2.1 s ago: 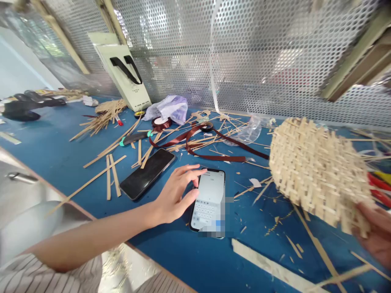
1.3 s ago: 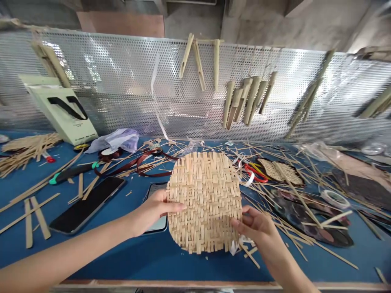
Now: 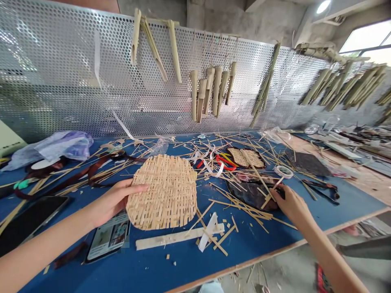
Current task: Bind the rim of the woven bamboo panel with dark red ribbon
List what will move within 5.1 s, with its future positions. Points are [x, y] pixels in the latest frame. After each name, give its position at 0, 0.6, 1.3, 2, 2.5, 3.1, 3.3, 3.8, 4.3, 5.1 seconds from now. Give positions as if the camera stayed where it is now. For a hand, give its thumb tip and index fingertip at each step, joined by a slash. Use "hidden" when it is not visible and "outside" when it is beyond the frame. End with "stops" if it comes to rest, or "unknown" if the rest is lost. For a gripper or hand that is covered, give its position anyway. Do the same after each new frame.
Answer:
oval woven bamboo panel: [162, 192] [189, 192] [179, 186] [179, 176] [180, 178] [175, 185] [175, 185] [178, 176] [183, 164] [180, 164]
left hand: [149, 186]/[154, 186] [170, 189]/[175, 182] [161, 181]/[166, 175] [159, 180]/[162, 176] [157, 181]/[162, 177] [143, 162]/[146, 163] [144, 162]/[147, 164] [140, 158]/[150, 162] [159, 179]/[163, 174] [164, 194]/[165, 187]
right hand: [274, 189]/[277, 188] [206, 174]/[205, 174] [220, 163]/[217, 167] [203, 186]/[205, 190] [203, 191]/[204, 194] [200, 195]/[201, 199] [199, 196]/[201, 200] [202, 188]/[202, 190] [206, 178]/[202, 176] [200, 189]/[201, 184]

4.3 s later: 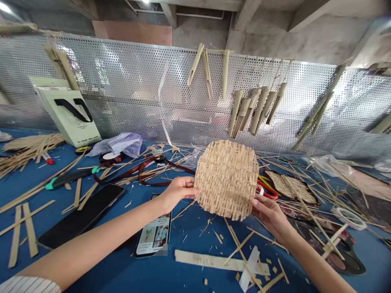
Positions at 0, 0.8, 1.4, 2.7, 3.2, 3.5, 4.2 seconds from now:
oval woven bamboo panel: [226, 179] [222, 179] [222, 177] [223, 194] [232, 210] stops
left hand: [203, 190]/[204, 185] [207, 206]/[206, 198] [211, 213]/[212, 201] [209, 203]/[205, 196] [212, 216]/[212, 211] stops
right hand: [250, 201]/[242, 197] [244, 211]/[242, 205] [241, 212]/[237, 205] [260, 196]/[250, 200] [272, 197]/[261, 199] [273, 199]/[259, 197] [276, 200]/[267, 203]

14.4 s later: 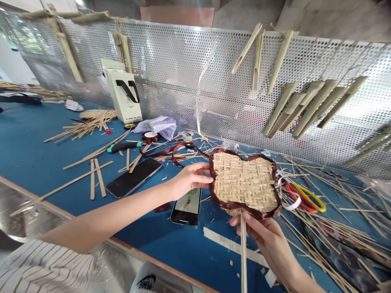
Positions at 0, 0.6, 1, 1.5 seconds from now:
ribbon-edged woven bamboo fan with handle: [244, 184] [253, 193] [252, 197] [248, 201]
left hand: [214, 180]/[216, 170] [216, 181]/[218, 173] [216, 187]/[223, 179] [215, 190]/[215, 189]
right hand: [245, 213]/[235, 222] [245, 226]/[236, 231] [248, 232]/[233, 227] [244, 239]/[231, 235]

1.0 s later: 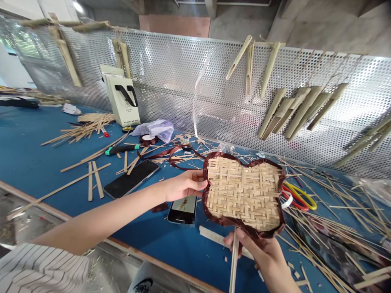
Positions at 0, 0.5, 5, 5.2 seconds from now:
ribbon-edged woven bamboo fan with handle: [244, 195] [239, 198] [237, 206] [237, 209]
left hand: [210, 186]/[217, 178] [209, 188]/[209, 187] [206, 178]/[209, 180] [206, 179]/[209, 181]
right hand: [239, 227]/[226, 223] [236, 233]/[224, 230] [305, 219]/[281, 208] [295, 191]/[281, 189]

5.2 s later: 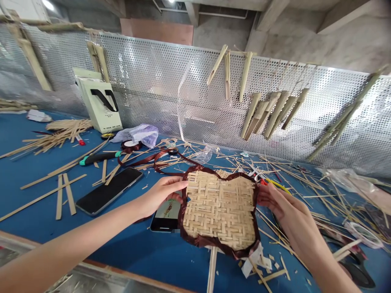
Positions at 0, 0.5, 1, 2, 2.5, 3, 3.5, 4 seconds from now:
ribbon-edged woven bamboo fan with handle: [219, 211] [221, 212] [219, 216] [217, 196] [213, 198] [213, 199] [221, 191] [217, 191]
left hand: [189, 184]/[192, 185] [191, 186]/[193, 190] [192, 188]/[196, 191] [190, 178]/[192, 181] [187, 180]/[189, 183] [188, 181]/[191, 185] [197, 205]/[200, 182] [201, 217]/[206, 186]
right hand: [269, 188]/[259, 187] [253, 184]/[249, 183] [256, 181]/[249, 185] [251, 187]/[244, 193] [243, 194]/[240, 199] [239, 194]/[237, 197] [246, 190]/[244, 192] [243, 190]/[241, 192]

